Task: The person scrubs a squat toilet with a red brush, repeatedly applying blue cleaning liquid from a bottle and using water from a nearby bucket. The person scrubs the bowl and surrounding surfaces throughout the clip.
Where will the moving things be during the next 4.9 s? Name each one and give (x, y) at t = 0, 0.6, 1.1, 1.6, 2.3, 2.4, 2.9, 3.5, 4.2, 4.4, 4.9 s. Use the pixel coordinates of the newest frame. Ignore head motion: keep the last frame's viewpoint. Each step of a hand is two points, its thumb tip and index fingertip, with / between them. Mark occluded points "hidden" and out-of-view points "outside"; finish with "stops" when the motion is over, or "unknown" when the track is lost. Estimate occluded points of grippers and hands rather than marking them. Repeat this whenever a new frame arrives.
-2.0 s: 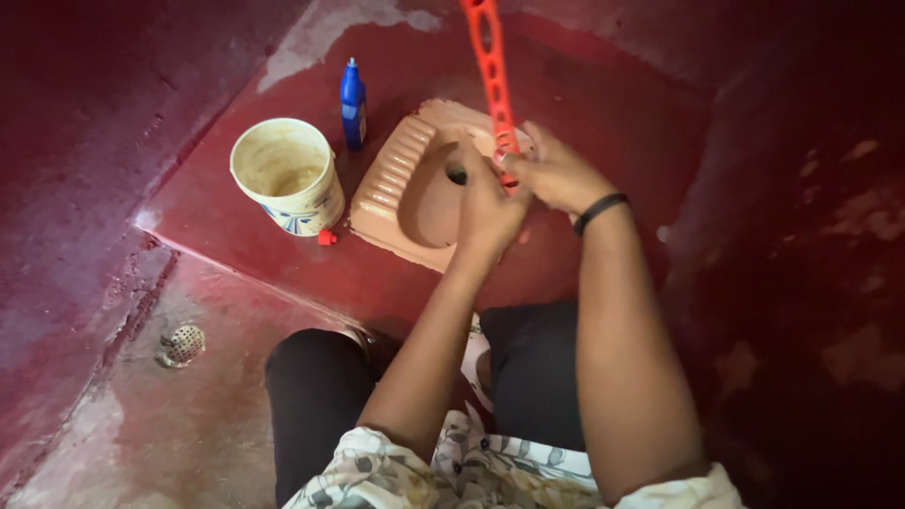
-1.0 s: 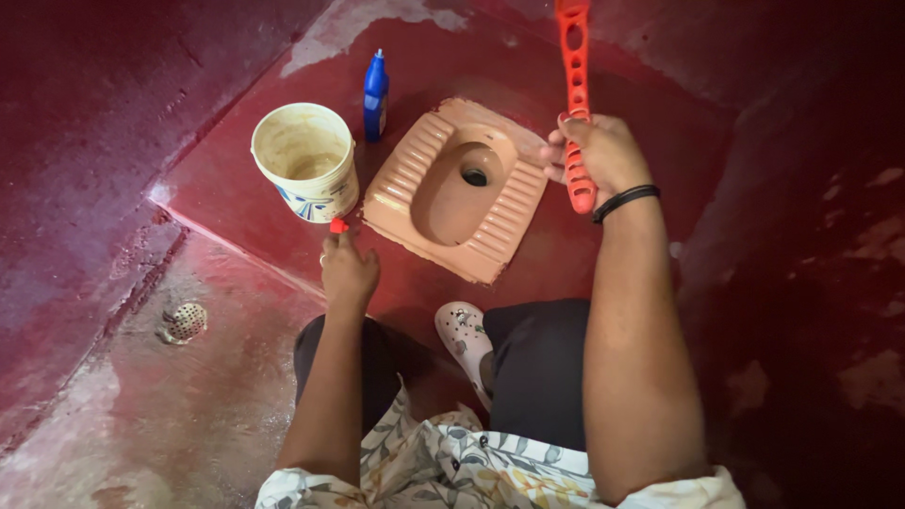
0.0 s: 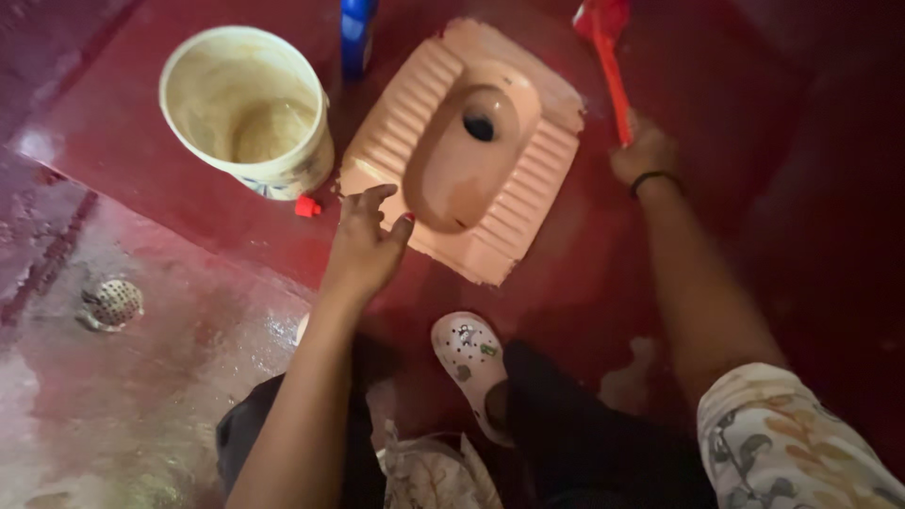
red toilet brush: (611, 68) (589, 132) (566, 150) (599, 157) (626, 144) (589, 145) (603, 140) (599, 145) (597, 140) (624, 135) (625, 140)
right hand: (616, 143)/(630, 100) (610, 190)/(610, 165) (604, 214)/(605, 189) (625, 221)/(629, 201) (629, 204)/(632, 183) (626, 200)/(628, 179) (623, 198)/(624, 178) (628, 201)/(627, 180) (628, 194)/(631, 176) (629, 190)/(632, 170) (637, 196)/(637, 182)

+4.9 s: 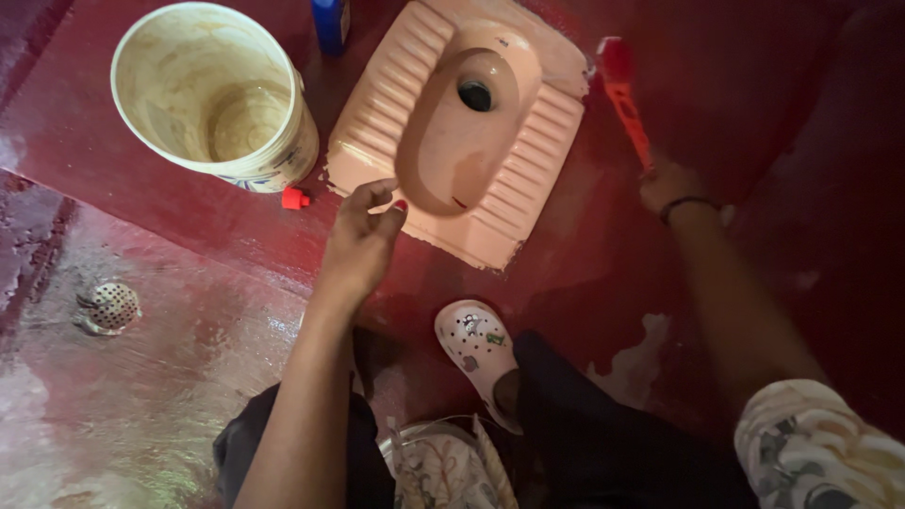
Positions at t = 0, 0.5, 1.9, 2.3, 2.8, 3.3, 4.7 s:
red toilet brush: (629, 116) (633, 124) (620, 128) (619, 136) (594, 102) (553, 74) (547, 74)
right hand: (644, 175)/(644, 160) (653, 186)/(649, 170) (648, 181)/(641, 166) (653, 183)/(654, 165) (620, 171)/(620, 135) (602, 124)/(602, 108) (591, 110)/(605, 103)

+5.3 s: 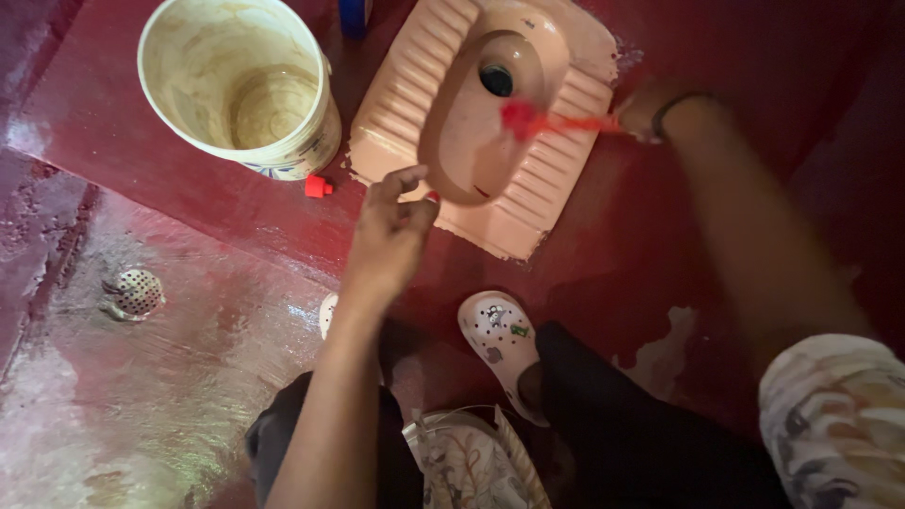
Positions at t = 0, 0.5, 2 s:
red toilet brush: (568, 124) (564, 125) (584, 77)
right hand: (627, 119)/(630, 124) (621, 108)/(630, 111) (631, 93)/(647, 93)

